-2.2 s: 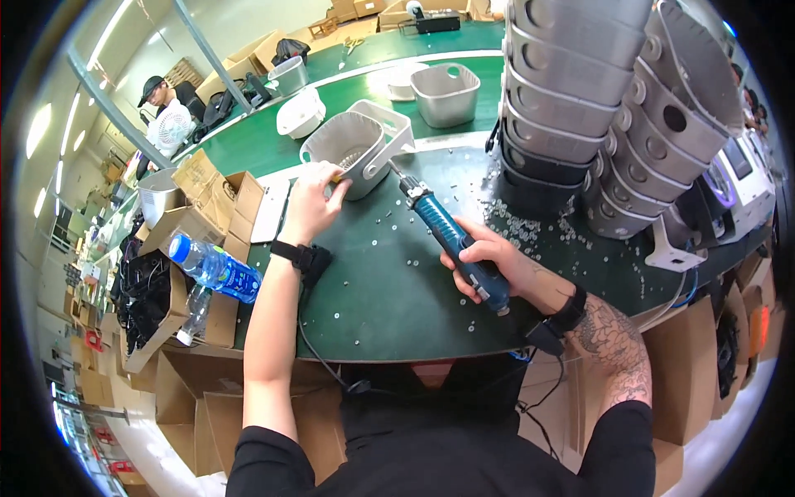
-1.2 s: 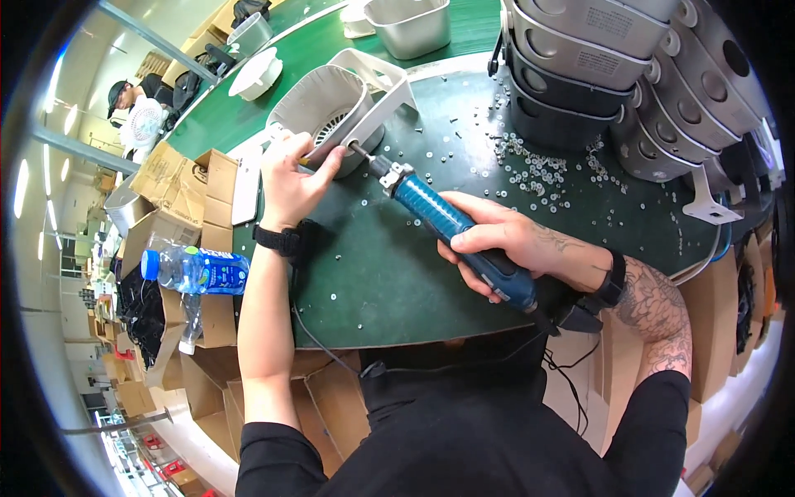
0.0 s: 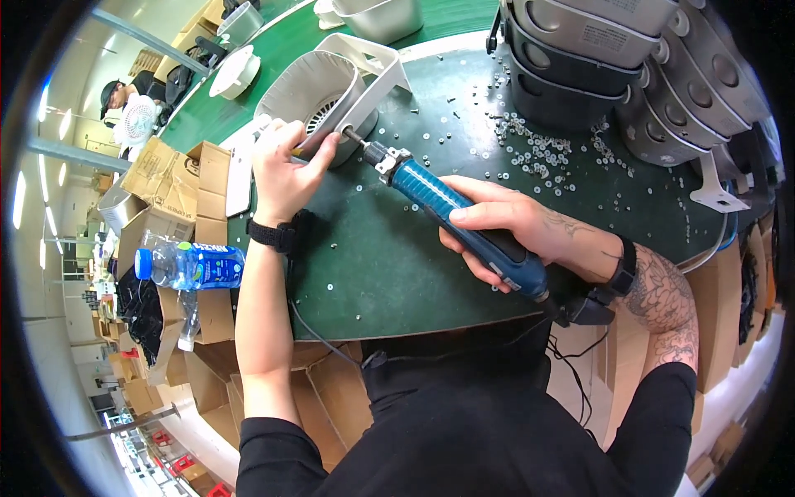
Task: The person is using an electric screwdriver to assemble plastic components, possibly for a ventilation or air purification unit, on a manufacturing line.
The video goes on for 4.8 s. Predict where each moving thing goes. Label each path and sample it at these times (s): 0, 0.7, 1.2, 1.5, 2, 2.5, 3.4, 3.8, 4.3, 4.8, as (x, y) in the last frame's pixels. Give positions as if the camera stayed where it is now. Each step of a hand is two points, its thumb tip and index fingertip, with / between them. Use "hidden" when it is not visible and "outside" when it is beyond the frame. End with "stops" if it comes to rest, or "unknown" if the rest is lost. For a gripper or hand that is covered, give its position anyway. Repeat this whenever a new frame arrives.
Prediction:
left hand: (336, 139)/(302, 152) (308, 138)/(289, 150) (269, 116)/(263, 102) (314, 118)/(314, 110) (318, 130)/(323, 119) (319, 128)/(322, 110) (317, 128)/(323, 122) (321, 129)/(325, 122) (322, 128)/(323, 121) (313, 96)/(308, 86)
right hand: (454, 223)/(424, 204) (451, 224)/(435, 215) (446, 240)/(422, 223) (444, 241)/(417, 217) (440, 240)/(414, 213) (442, 237)/(415, 211) (442, 237)/(414, 208) (446, 238)/(415, 210) (441, 248)/(417, 205) (442, 233)/(424, 204)

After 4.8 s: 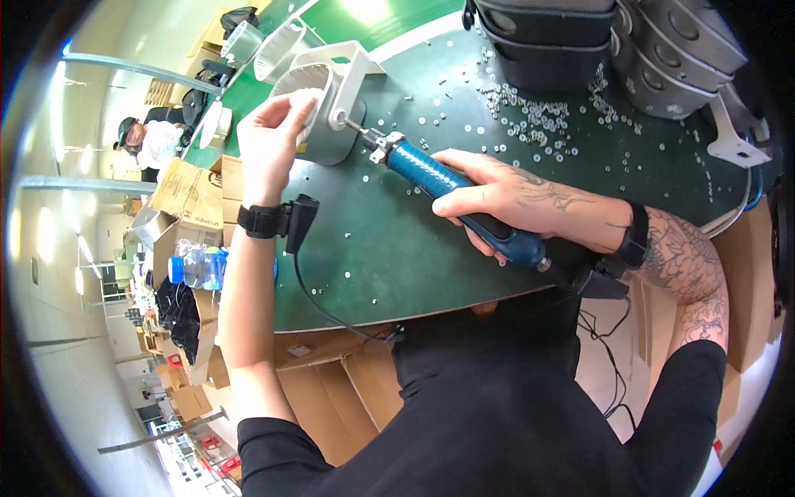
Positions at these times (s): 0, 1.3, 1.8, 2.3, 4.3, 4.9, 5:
blue electric screwdriver: (447, 188) (459, 165) (448, 192) (445, 190) (450, 198) (463, 193) (461, 190)
gray plastic housing with bracket: (318, 112) (331, 111) (325, 104) (327, 104) (328, 109) (338, 103) (334, 104)
left hand: (310, 102)/(306, 94) (334, 138)/(334, 135) (340, 107)/(336, 108) (339, 106)/(339, 109) (342, 109)/(340, 117) (348, 104)/(348, 112) (346, 104)/(347, 111)
right hand: (437, 212)/(424, 188) (450, 170)/(429, 146) (438, 212)/(429, 193) (439, 210)/(425, 189) (432, 217)/(438, 207) (440, 218)/(441, 201) (436, 208)/(450, 203)

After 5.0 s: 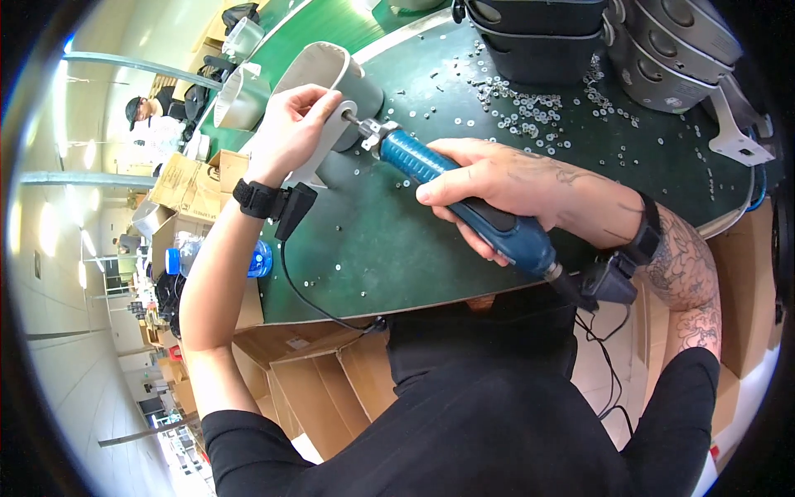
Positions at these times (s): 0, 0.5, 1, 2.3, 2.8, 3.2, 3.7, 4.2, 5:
blue electric screwdriver: (447, 180) (448, 189) (442, 153) (439, 154) (440, 152) (447, 154) (439, 187) (427, 221) (432, 216)
gray plastic housing with bracket: (328, 97) (327, 95) (309, 94) (275, 118) (281, 118) (306, 131) (321, 133) (315, 127) (318, 127)
left hand: (339, 97)/(341, 104) (333, 98)/(336, 105) (317, 91)/(316, 94) (232, 142)/(251, 122) (240, 135)/(258, 123) (328, 150)/(323, 153) (301, 111)/(308, 120) (283, 108)/(296, 125) (312, 119)/(314, 139)
right hand: (420, 198)/(437, 194) (422, 203)/(438, 199) (435, 157)/(431, 156) (442, 178)/(439, 144) (445, 174)/(439, 142) (440, 164)/(438, 148) (424, 228)/(437, 162) (424, 260)/(414, 207) (427, 252)/(415, 213)

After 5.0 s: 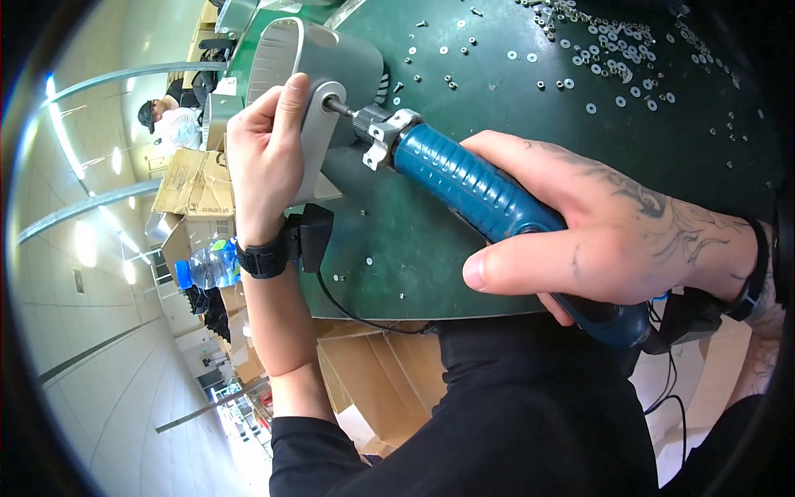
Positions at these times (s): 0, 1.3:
blue electric screwdriver: (491, 201) (500, 120)
left hand: (301, 77)/(314, 101) (351, 78)/(327, 78)
right hand: (484, 268)/(464, 193) (463, 150)/(480, 115)

